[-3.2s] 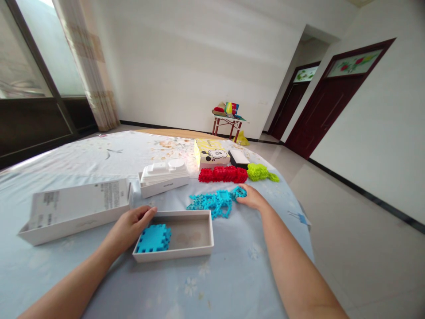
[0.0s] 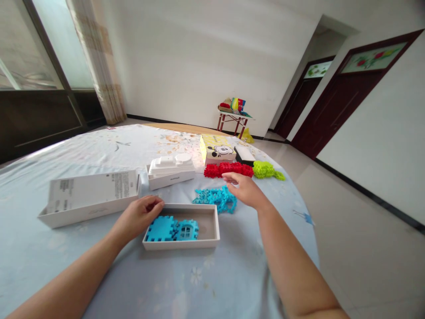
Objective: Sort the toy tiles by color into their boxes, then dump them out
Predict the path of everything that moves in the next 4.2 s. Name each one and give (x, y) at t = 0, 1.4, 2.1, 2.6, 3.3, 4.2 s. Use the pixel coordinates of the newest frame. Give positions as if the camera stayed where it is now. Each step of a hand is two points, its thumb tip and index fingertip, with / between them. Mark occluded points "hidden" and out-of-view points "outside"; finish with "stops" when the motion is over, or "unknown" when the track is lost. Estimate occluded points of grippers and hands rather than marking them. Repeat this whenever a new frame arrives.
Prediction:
right hand: (228, 186)/(221, 177) (232, 190)/(234, 180) (224, 191)/(229, 182) (225, 196)/(228, 184) (223, 198)/(226, 185) (237, 194)/(234, 180)

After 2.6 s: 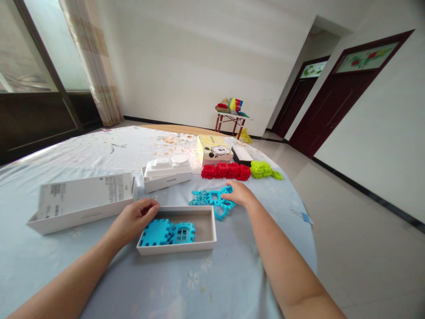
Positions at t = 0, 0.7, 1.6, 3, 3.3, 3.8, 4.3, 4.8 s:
stack of blue tiles with arched panel: (226, 191) (225, 192) (234, 188) (239, 190) (241, 184) (187, 228) (185, 229) (182, 231)
right hand: (222, 197)/(225, 185) (221, 199)/(223, 186) (234, 195)/(231, 181) (238, 197)/(238, 184) (238, 191)/(237, 176) (192, 243)/(175, 214) (201, 224)/(191, 212) (198, 224)/(184, 218)

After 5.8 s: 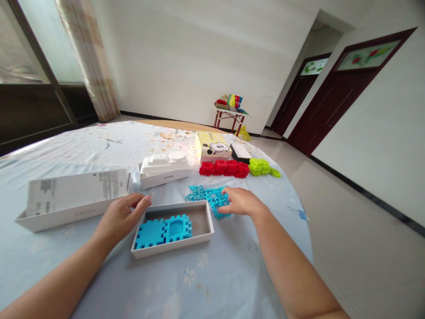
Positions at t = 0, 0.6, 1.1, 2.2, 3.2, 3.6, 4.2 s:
bunch of blue frame tiles: (221, 207) (220, 194) (212, 195) (198, 218) stops
right hand: (220, 213)/(221, 196) (217, 199)/(221, 180) (212, 202)/(214, 183) (202, 227)/(187, 210) (200, 224)/(191, 209) (202, 224)/(191, 206) (198, 215)/(198, 215)

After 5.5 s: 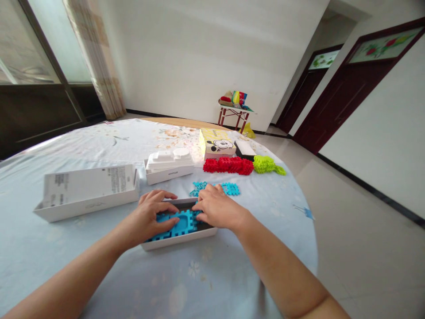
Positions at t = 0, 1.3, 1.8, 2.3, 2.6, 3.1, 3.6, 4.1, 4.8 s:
blue square window tiles: (231, 189) (231, 189) (231, 189) (234, 184) (227, 187) (226, 181) (202, 207) (203, 213) (203, 211)
left hand: (178, 221)/(178, 216) (191, 223)/(192, 212) (170, 193)/(168, 188) (162, 189)/(160, 188) (152, 191)/(153, 191) (157, 193)/(156, 194) (158, 194)/(157, 196) (160, 195)/(159, 197) (161, 198)/(161, 198)
right hand: (196, 219)/(194, 213) (200, 219)/(196, 214) (231, 186)/(225, 174) (235, 191)/(229, 176) (229, 194)/(221, 180) (223, 191)/(221, 172) (203, 221)/(193, 194) (202, 220)/(193, 207) (216, 198)/(210, 182)

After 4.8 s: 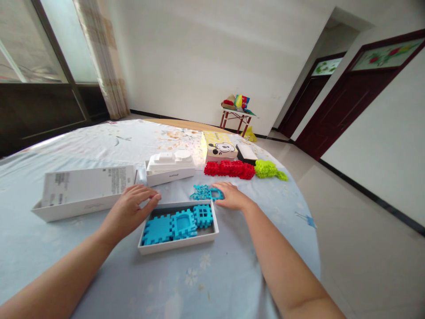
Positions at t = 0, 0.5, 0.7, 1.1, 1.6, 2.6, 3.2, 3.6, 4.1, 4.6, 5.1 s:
blue square frame tile: (216, 194) (219, 187) (205, 203) (203, 211) stops
blue triangular tile: (201, 192) (201, 192) (201, 192) (201, 192) (201, 192) (219, 184) (218, 186) (218, 186) (200, 185) (171, 213) hidden
blue triangular tile: (197, 196) (197, 196) (197, 196) (197, 196) (197, 196) (215, 188) stops
left hand: (161, 201)/(161, 201) (162, 202)/(161, 203) (162, 202)/(161, 203) (162, 203)/(162, 203) (163, 202)/(161, 203) (161, 201)/(160, 206) (160, 200)/(160, 204) (160, 200)/(160, 204) (159, 199)/(160, 206) (153, 195)/(159, 203) (156, 197)/(161, 206)
right hand: (217, 202)/(211, 186) (218, 198)/(216, 179) (208, 217)/(199, 190) (207, 227)/(196, 200) (209, 196)/(204, 186) (217, 192)/(219, 179) (221, 195)/(219, 188) (218, 193)/(221, 186) (203, 186)/(203, 176) (190, 194)/(186, 187) (217, 195)/(218, 189)

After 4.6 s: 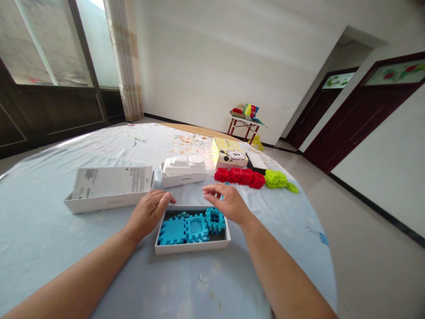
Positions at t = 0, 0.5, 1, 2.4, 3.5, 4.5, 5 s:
blue triangular tile: (226, 192) (226, 192) (223, 191) (224, 189) (197, 202) hidden hidden
right hand: (206, 198)/(202, 191) (227, 202)/(228, 196) (228, 194)/(226, 195) (228, 195)/(226, 190) (211, 202)/(202, 199) (210, 249)/(195, 206) (204, 187)/(205, 169)

